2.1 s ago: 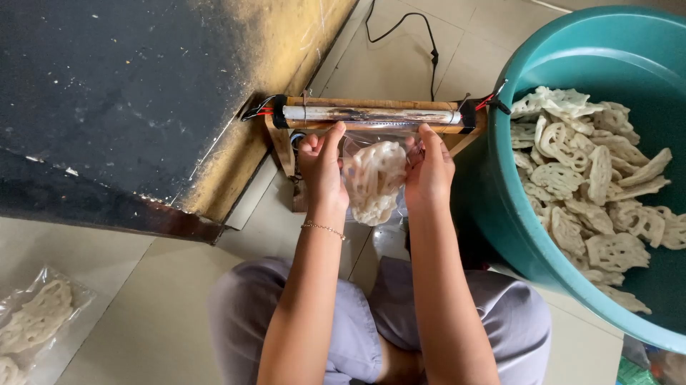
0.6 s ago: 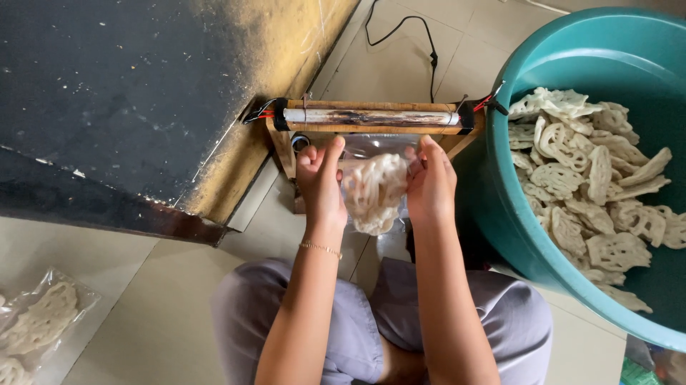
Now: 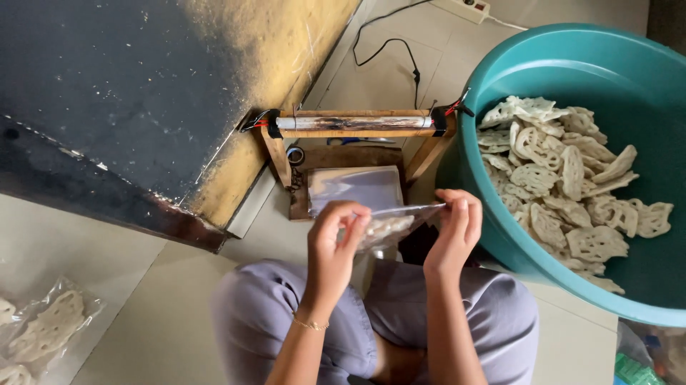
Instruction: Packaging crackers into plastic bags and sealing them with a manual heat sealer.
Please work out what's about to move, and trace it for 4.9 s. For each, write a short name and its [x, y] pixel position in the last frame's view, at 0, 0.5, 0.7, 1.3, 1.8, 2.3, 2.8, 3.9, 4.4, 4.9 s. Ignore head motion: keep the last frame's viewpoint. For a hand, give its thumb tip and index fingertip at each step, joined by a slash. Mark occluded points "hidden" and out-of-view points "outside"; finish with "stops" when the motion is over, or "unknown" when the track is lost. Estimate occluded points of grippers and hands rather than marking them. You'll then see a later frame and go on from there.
clear plastic bag of crackers: [388, 227] [382, 248] [384, 250] [378, 262] [373, 250] [404, 270] [401, 271] [392, 274] [394, 251] [395, 234]
left hand: [369, 216]/[370, 211] [365, 244]/[370, 243] [373, 248]/[380, 246] [355, 248]/[356, 242] [341, 248]/[341, 237] [398, 280]/[368, 219] [402, 270]/[385, 244] [392, 267]/[383, 251] [387, 283]/[376, 248] [376, 283]/[362, 238]
right hand: [463, 198]/[446, 199] [434, 214]/[419, 232] [407, 218]/[408, 247] [452, 224]/[436, 244] [444, 246]/[425, 242] [421, 273]/[426, 256] [413, 270]/[423, 241] [402, 268]/[402, 244] [398, 289]/[409, 239] [403, 276]/[403, 242]

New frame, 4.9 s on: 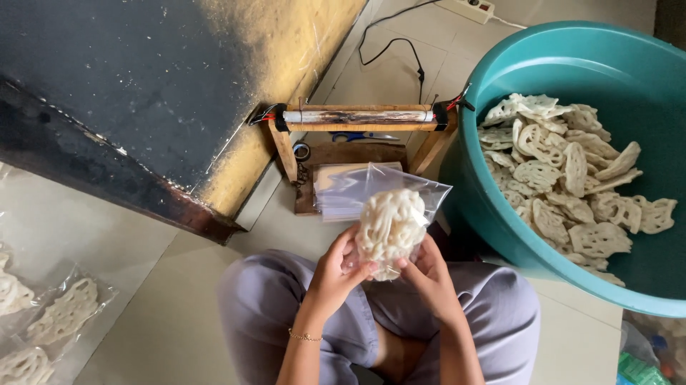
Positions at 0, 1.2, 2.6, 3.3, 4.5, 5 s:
clear plastic bag: hidden hidden [416, 182] [401, 219] [427, 232] [414, 249]
white lattice cracker: hidden hidden hidden [506, 174] [438, 231] [422, 266]
left hand: [374, 268]/[361, 226] [266, 269]/[256, 226] [397, 203]/[397, 198] [392, 205]/[391, 196] [414, 238]/[402, 207] [401, 269]/[385, 213]
right hand: [399, 263]/[401, 230] [425, 255]/[420, 233] [437, 220]/[445, 215] [531, 185]/[523, 186] [443, 264]/[441, 240] [440, 252]/[442, 249]

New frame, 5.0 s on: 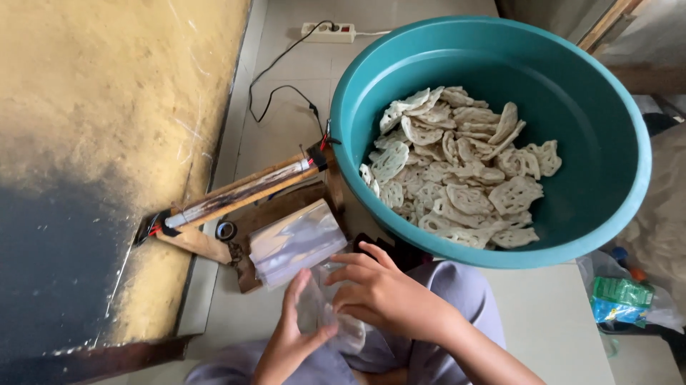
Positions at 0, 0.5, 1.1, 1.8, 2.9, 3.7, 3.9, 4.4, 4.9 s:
clear plastic bag: [332, 310] [347, 281] [349, 279] [355, 281] [337, 275] [339, 284] [339, 283] [345, 281] [348, 284]
white lattice cracker: [345, 324] [347, 293] [349, 290] [352, 295] [334, 288] hidden hidden hidden hidden
white lattice cracker: hidden hidden [435, 164] [343, 237] [320, 262] hidden hidden hidden hidden
white lattice cracker: hidden hidden hidden hidden [520, 160] [519, 164] [511, 164] [453, 154] [314, 258]
left hand: [336, 328]/[305, 275] [344, 322]/[342, 302] [345, 323]/[339, 298] [342, 329]/[335, 302] [328, 316]/[304, 280] [339, 319]/[330, 289] [338, 317]/[329, 287] [338, 315]/[327, 290] [334, 325]/[325, 297]
right hand: [343, 315]/[345, 309] [468, 169]/[479, 163] [470, 146]/[461, 134] [370, 220]/[345, 211] [341, 266]/[339, 263] [528, 166]/[527, 170] [520, 171]/[526, 168] [479, 148]/[451, 146] [355, 252]/[328, 241]

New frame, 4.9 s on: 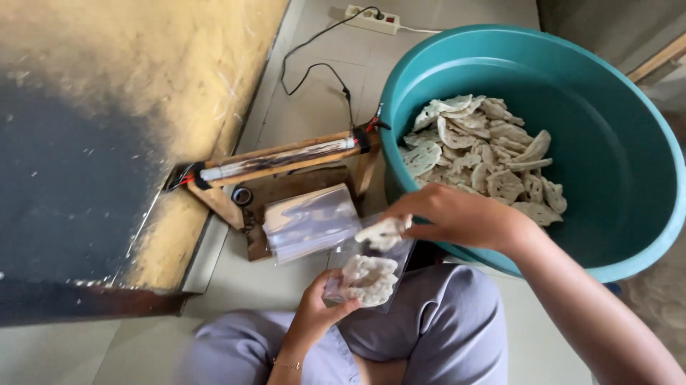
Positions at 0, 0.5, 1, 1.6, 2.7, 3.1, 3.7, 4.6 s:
clear plastic bag: [371, 269] [380, 270] [371, 269] [364, 262] [573, 133] [558, 137] stops
clear plastic bag: hidden hidden hidden hidden hidden hidden [351, 218] [337, 270]
white lattice cracker: [384, 230] [386, 261] hidden hidden hidden hidden hidden hidden
left hand: [358, 305]/[350, 277] [355, 310]/[346, 281] [352, 309]/[339, 276] [352, 310]/[329, 259] [312, 247]/[302, 230] [270, 236]/[266, 236] [369, 237]/[349, 219] [334, 272]/[333, 269]
right hand: [410, 235]/[383, 220] [421, 251]/[400, 254] [373, 248]/[373, 247] [371, 279]/[367, 275] [534, 110]/[533, 93] [458, 174]/[447, 167] [450, 171]/[443, 152] [450, 178]/[445, 173]

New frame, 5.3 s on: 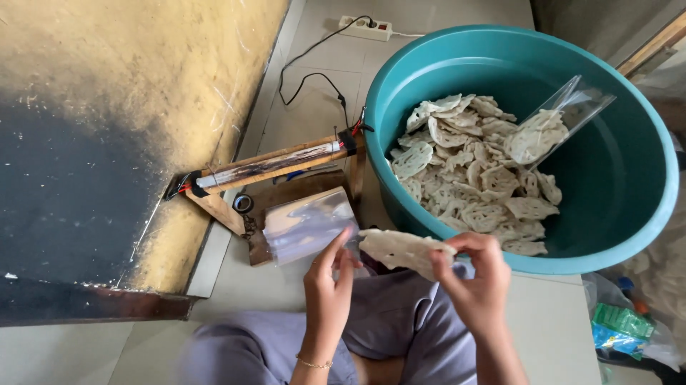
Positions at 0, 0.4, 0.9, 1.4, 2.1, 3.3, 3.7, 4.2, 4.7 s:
clear plastic bag: [348, 262] [359, 265] [351, 264] [370, 286] [376, 256] [368, 263] stops
white lattice cracker: [405, 251] [390, 263] [359, 272] [376, 295] [374, 273] hidden hidden hidden hidden
white lattice cracker: hidden hidden hidden hidden [444, 174] [352, 261] [354, 258] stops
left hand: [351, 261]/[348, 231] [377, 281]/[367, 244] [352, 273]/[329, 237] [352, 311]/[343, 261] [354, 301]/[355, 278] [344, 305]/[342, 282] stops
right hand: [433, 257]/[454, 244] [408, 264]/[426, 254] [374, 280]/[374, 271] [377, 279]/[378, 275] [438, 155]/[434, 158] [380, 261]/[369, 245] [387, 251]/[376, 236] [391, 251]/[379, 238] [394, 251]/[380, 239]

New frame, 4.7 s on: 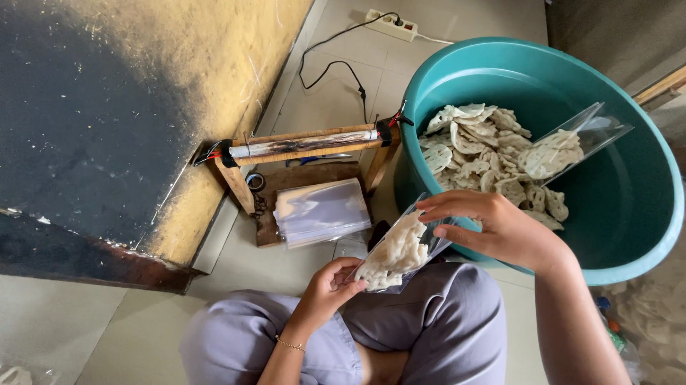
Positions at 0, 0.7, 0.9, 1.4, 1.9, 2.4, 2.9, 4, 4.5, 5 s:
clear plastic bag: [400, 247] [401, 247] [401, 247] [399, 248] [398, 249] [390, 257] [384, 248] [381, 238] [357, 258] [347, 248]
left hand: [363, 287]/[364, 265] [364, 287]/[365, 265] [364, 286]/[365, 265] [363, 286]/[365, 265] [362, 285]/[364, 264] [351, 274]/[354, 254] [349, 270]/[350, 250] [347, 268]/[334, 237] [362, 282]/[353, 249] [344, 269]/[340, 245]
right hand: [438, 236]/[424, 224] [437, 237]/[425, 227] [439, 237]/[425, 225] [435, 238]/[420, 223] [430, 243]/[423, 236] [425, 239]/[421, 232] [421, 251]/[420, 245] [416, 244]/[410, 236] [385, 263]/[376, 254] [366, 282]/[367, 217]

